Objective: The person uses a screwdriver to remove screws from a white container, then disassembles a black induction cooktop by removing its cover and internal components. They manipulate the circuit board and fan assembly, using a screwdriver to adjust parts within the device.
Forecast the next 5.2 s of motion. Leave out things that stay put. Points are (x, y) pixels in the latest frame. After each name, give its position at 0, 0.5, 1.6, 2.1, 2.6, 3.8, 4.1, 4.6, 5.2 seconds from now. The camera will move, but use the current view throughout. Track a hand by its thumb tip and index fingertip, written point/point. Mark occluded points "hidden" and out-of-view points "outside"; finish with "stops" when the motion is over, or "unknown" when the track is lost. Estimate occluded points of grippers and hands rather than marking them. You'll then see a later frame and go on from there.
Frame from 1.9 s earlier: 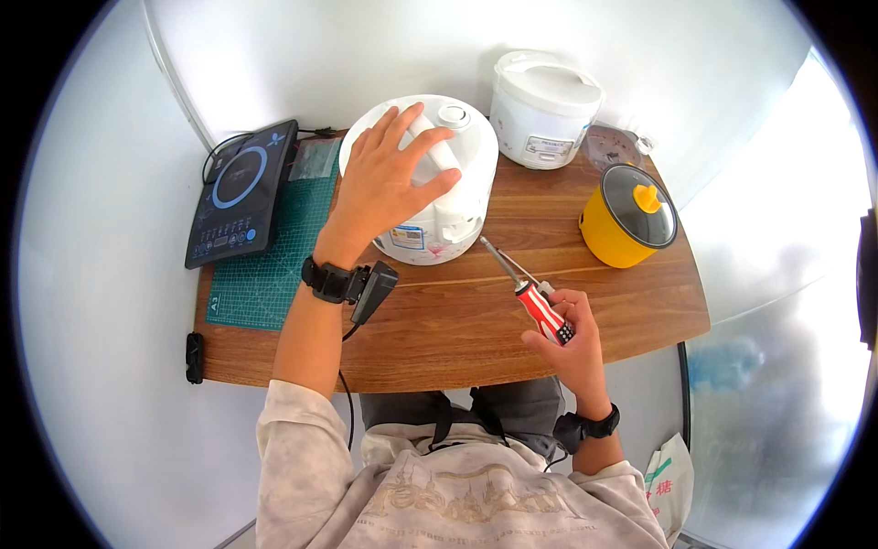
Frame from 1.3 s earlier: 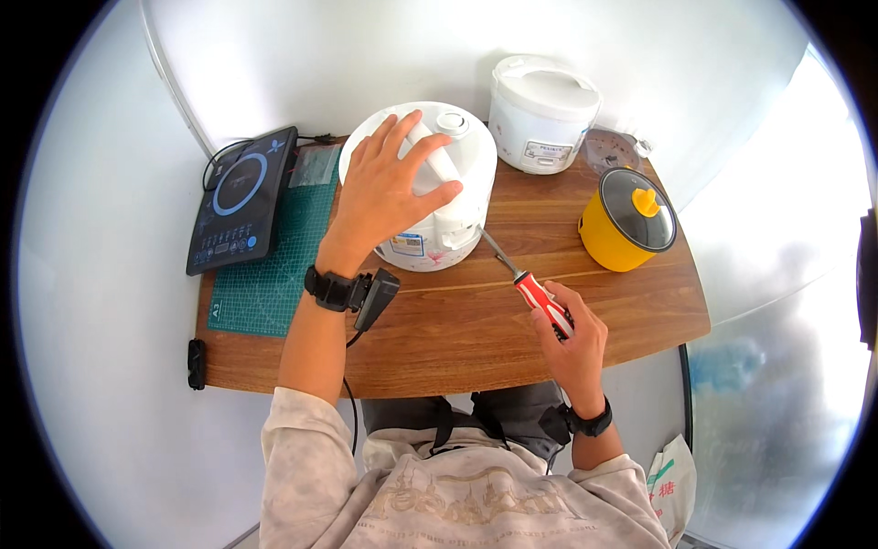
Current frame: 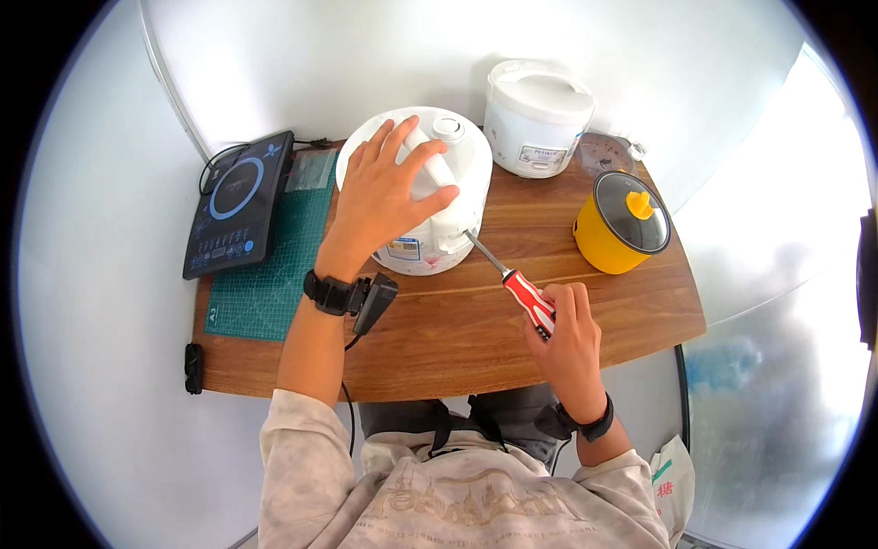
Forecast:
right hand: (527, 318)/(544, 291) (530, 304)/(523, 310) (534, 303)/(527, 299) (527, 309)/(540, 287) (522, 304)/(525, 298) (527, 296)/(525, 304) (512, 313)/(519, 310) (531, 295)/(522, 308) (521, 299)/(524, 295)

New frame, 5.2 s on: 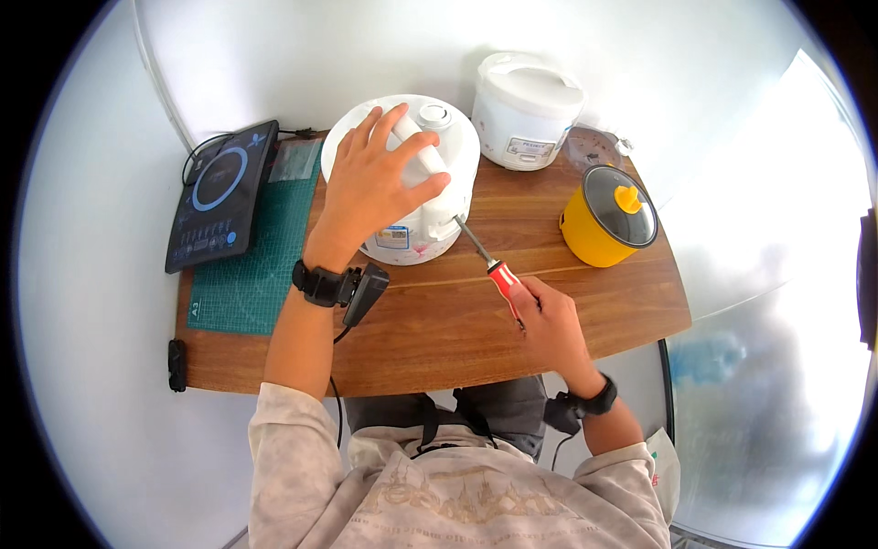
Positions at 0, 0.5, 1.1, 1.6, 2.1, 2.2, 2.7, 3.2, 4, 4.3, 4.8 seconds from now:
red stars-and-stripes screwdriver: (502, 277) (507, 272) (517, 295) (472, 317) (464, 323) stops
left hand: (438, 177)/(429, 141) (439, 175)/(430, 142) (441, 177)/(431, 140) (389, 145)/(410, 117) (383, 136)/(410, 120) (379, 128)/(410, 114) (386, 131)/(412, 121) (372, 119)/(363, 101) (370, 119)/(376, 102) (375, 119)/(375, 96) (373, 124)/(347, 112)
right hand: (511, 291)/(513, 286) (508, 295)/(523, 281) (530, 291)/(511, 314) (480, 331)/(488, 317) (475, 336)/(476, 317) stops

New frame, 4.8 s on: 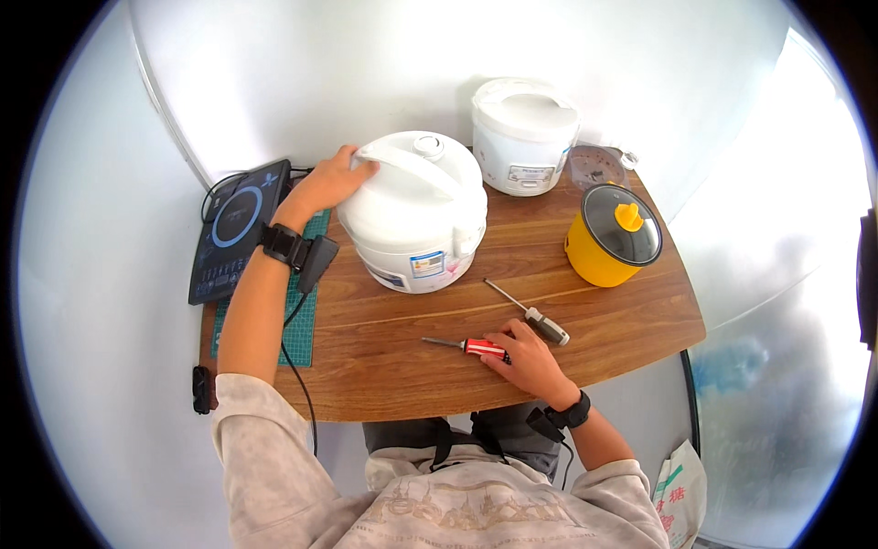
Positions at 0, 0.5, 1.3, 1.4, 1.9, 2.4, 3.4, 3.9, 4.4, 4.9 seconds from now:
large white rice cooker with blue labels: (413, 211) (405, 212) (402, 221) (402, 222) (404, 221) (399, 223) (407, 160) (412, 146) stops
left hand: (377, 163)/(353, 152) (336, 192)/(324, 190) (328, 212)/(334, 212) (329, 212)/(335, 213) (330, 213)/(336, 211) (388, 265)/(335, 219) (372, 172)/(355, 169) (377, 155)/(360, 155) (354, 207)/(359, 211) (219, 329)/(227, 324)
right hand: (486, 359)/(488, 337) (496, 330)/(490, 307) (384, 177)/(348, 168) (384, 174)/(345, 169) (391, 176)/(347, 174) (395, 188)/(375, 159) (435, 163)/(425, 137) (434, 149)/(425, 122) (438, 147)/(428, 116) (458, 207)/(452, 167)

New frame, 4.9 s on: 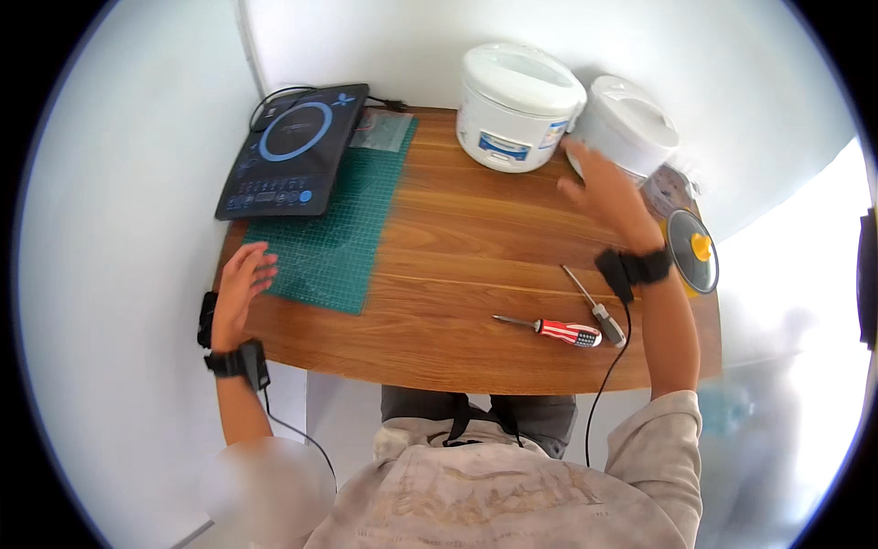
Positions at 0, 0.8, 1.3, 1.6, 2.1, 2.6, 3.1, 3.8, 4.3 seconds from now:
red stars-and-stripes screwdriver: (549, 328) (579, 315) (620, 300) (623, 300) (619, 299) (624, 306) stops
gray-handled screwdriver: (595, 307) (602, 309) (633, 291) (639, 290) (635, 277) (651, 308) stops
black induction cooktop: (292, 151) (292, 151) (292, 151) (292, 151) (292, 151) (299, 152) (297, 149) (315, 189) (404, 272)
left hand: (257, 251)/(266, 246) (300, 266)/(310, 264) (279, 258)/(284, 253) (257, 239)/(266, 238) (235, 213)/(250, 213) (228, 208)/(240, 211) (235, 213)/(240, 212) (250, 278)/(249, 268) (324, 379)/(309, 359)
right hand: (563, 185)/(566, 144) (591, 336)/(603, 320) (626, 322)/(638, 302) (629, 327)/(644, 301) (620, 306)/(632, 279) (351, 176)/(368, 178) (328, 184)/(341, 168) (380, 227)/(382, 202) (500, 344)/(497, 286)

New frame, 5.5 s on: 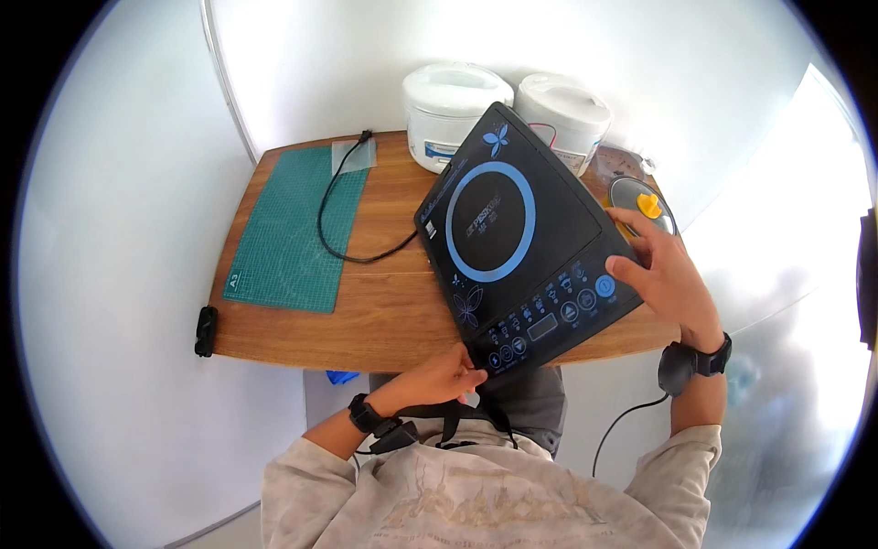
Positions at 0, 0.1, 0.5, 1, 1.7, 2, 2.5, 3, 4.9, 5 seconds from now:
black induction cooktop: (514, 247) (523, 244) (502, 232) (431, 259) (403, 297) (403, 286) (410, 275) (421, 277) stops
left hand: (480, 378)/(470, 368) (494, 372)/(476, 365) (520, 339)/(505, 346) (341, 230)/(397, 241) (316, 288)/(332, 285) (332, 270)/(341, 275) (349, 258)/(342, 261) (368, 254)/(357, 256) (349, 276)/(344, 263) (348, 276)/(343, 263)
right hand: (610, 262)/(607, 214) (620, 259)/(617, 212) (584, 271)/(582, 218) (469, 364)/(448, 322) (427, 402)/(395, 370) (488, 336)/(490, 304) (476, 346)/(477, 313) (483, 357)/(485, 325) (503, 367)/(510, 315) (507, 366)/(511, 315)

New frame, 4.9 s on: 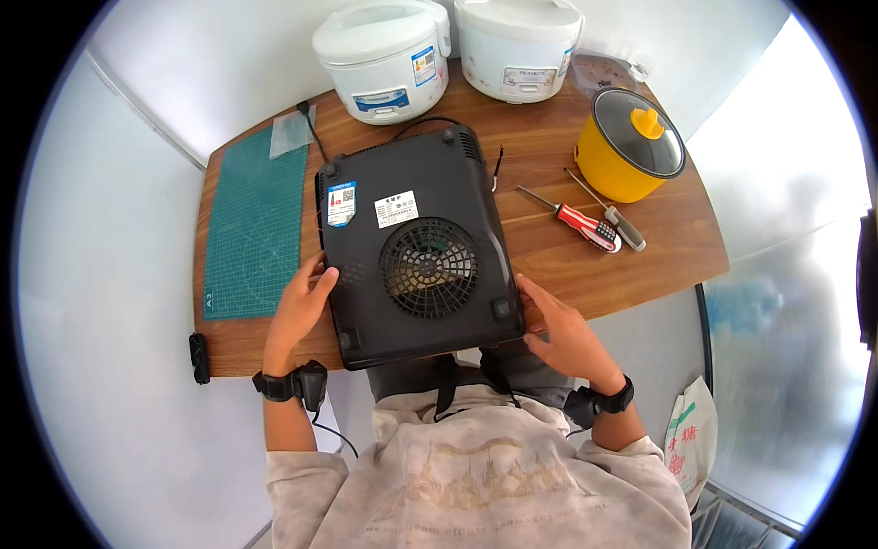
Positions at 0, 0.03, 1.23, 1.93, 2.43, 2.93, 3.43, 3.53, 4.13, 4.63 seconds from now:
black induction cooktop: (416, 247) (416, 248) (431, 229) (434, 231) (356, 250) (346, 275) (353, 287) (352, 286) (379, 250) (385, 245)
left hand: (335, 271)/(327, 254) (334, 271)/(325, 255) (365, 299)/(342, 243) (389, 311)/(373, 240) (337, 308)/(333, 258) (322, 362)/(314, 313) (283, 345)/(292, 325) (270, 334)/(291, 325) (290, 278)/(302, 277) (286, 280)/(287, 276)
right hand: (527, 334)/(524, 275) (531, 332)/(525, 275) (541, 235)/(517, 222) (510, 282)/(493, 255) (401, 334)/(386, 213) (347, 355)/(318, 263) (342, 363)/(308, 309) (349, 361)/(316, 314) (400, 329)/(373, 289) (468, 259)/(482, 218)

